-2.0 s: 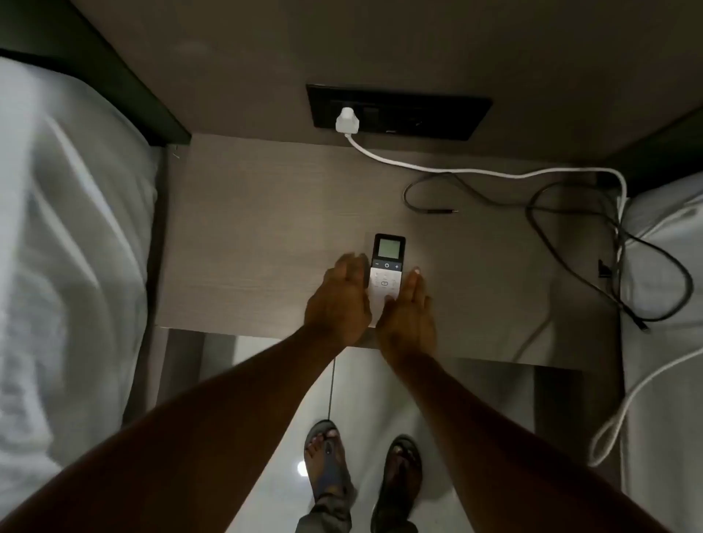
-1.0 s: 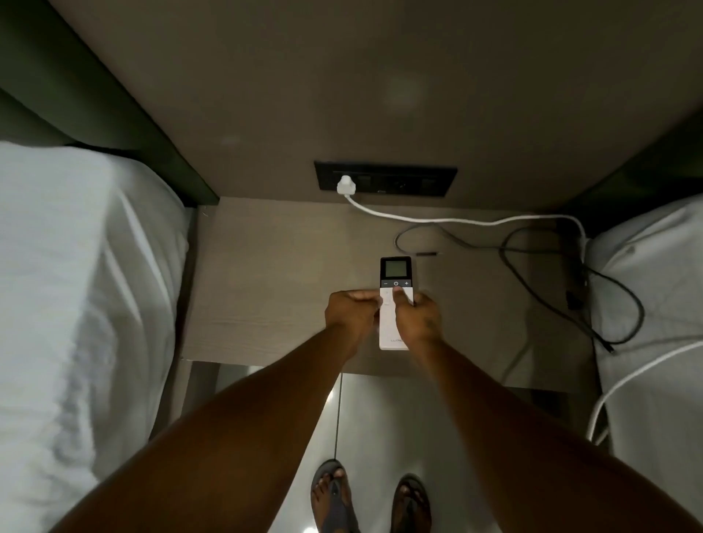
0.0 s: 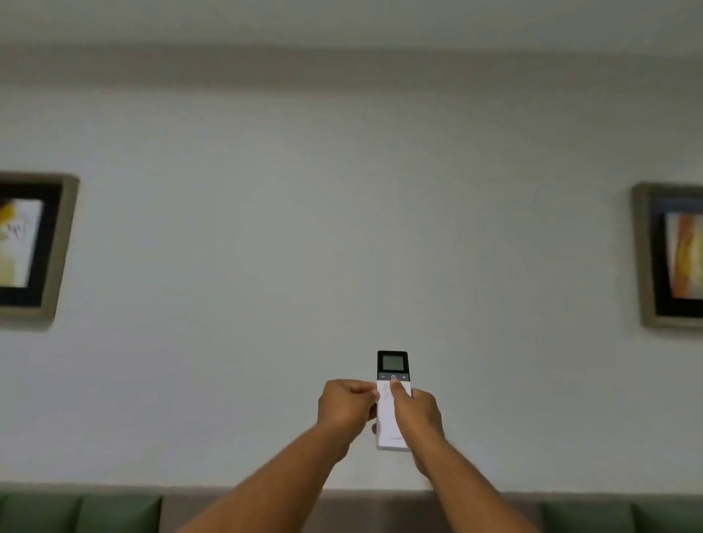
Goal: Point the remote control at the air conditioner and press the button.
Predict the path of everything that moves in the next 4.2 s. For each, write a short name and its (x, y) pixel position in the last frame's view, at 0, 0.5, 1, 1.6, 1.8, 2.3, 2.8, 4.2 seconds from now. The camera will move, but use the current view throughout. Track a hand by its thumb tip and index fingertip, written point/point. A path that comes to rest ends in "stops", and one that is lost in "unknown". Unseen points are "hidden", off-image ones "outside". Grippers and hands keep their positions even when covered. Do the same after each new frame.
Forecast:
white and black air conditioner remote: (393, 399) (416, 371) (294, 364) hidden hidden hidden hidden hidden
left hand: (374, 395)/(382, 391) (387, 359)/(401, 361) (248, 327)/(237, 284) unknown
right hand: (393, 384)/(388, 398) (409, 354)/(403, 373) (292, 342)/(287, 363) unknown

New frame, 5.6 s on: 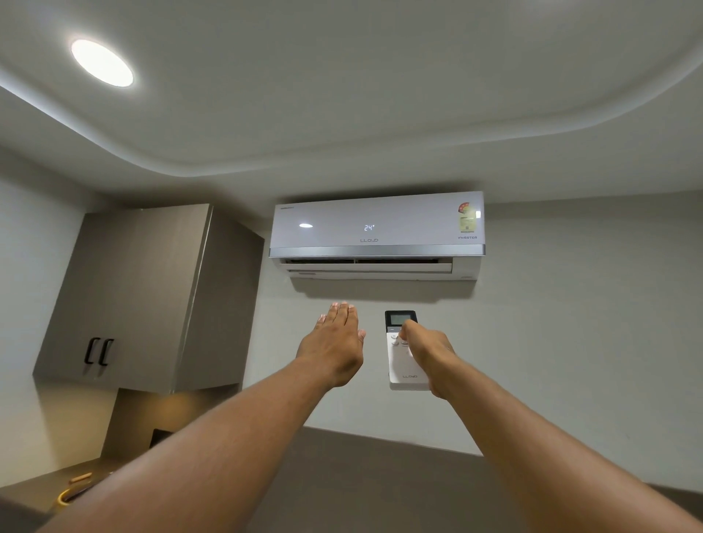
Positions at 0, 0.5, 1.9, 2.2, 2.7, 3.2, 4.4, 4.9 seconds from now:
left hand: (359, 329)/(350, 303) (364, 325)/(354, 300) (371, 326)/(362, 301) (372, 325)/(363, 299) (371, 322)/(361, 295) (371, 318)/(361, 292) (370, 321)/(360, 295) (372, 324)/(362, 299)
right hand: (404, 337)/(400, 346) (410, 332)/(405, 341) (414, 336)/(410, 345) (412, 334)/(408, 343) (409, 329)/(405, 337) (413, 323)/(410, 333) (411, 326)/(409, 336) (416, 334)/(413, 340)

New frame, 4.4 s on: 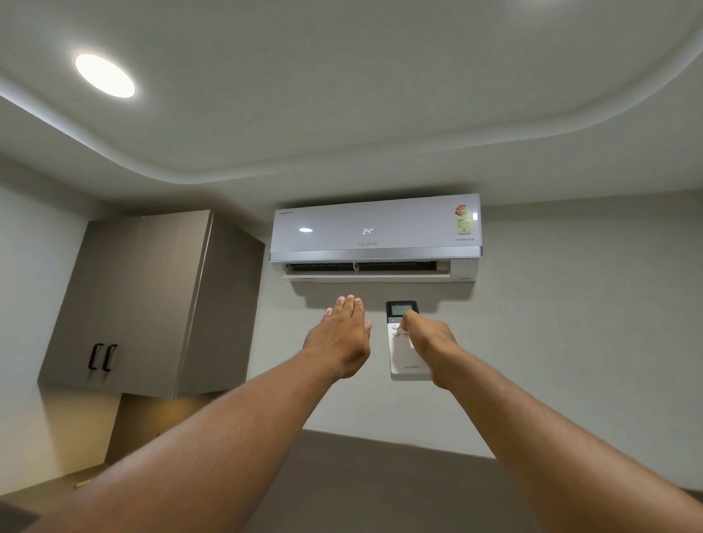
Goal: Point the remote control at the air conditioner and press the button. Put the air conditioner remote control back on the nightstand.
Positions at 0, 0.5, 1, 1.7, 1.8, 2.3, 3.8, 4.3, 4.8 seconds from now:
white and black air conditioner remote: (406, 340) (411, 345) (409, 344) (408, 346) (420, 350) (624, 387) hidden hidden hidden
left hand: (366, 322)/(356, 297) (368, 325)/(358, 301) (367, 323)/(356, 298) (369, 328)/(360, 304) (381, 333)/(372, 309) (580, 372)/(558, 343) unknown
right hand: (406, 326)/(404, 336) (411, 334)/(408, 340) (407, 333)/(403, 338) (408, 337)/(405, 344) (420, 341)/(416, 348) (639, 377)/(638, 384) unknown

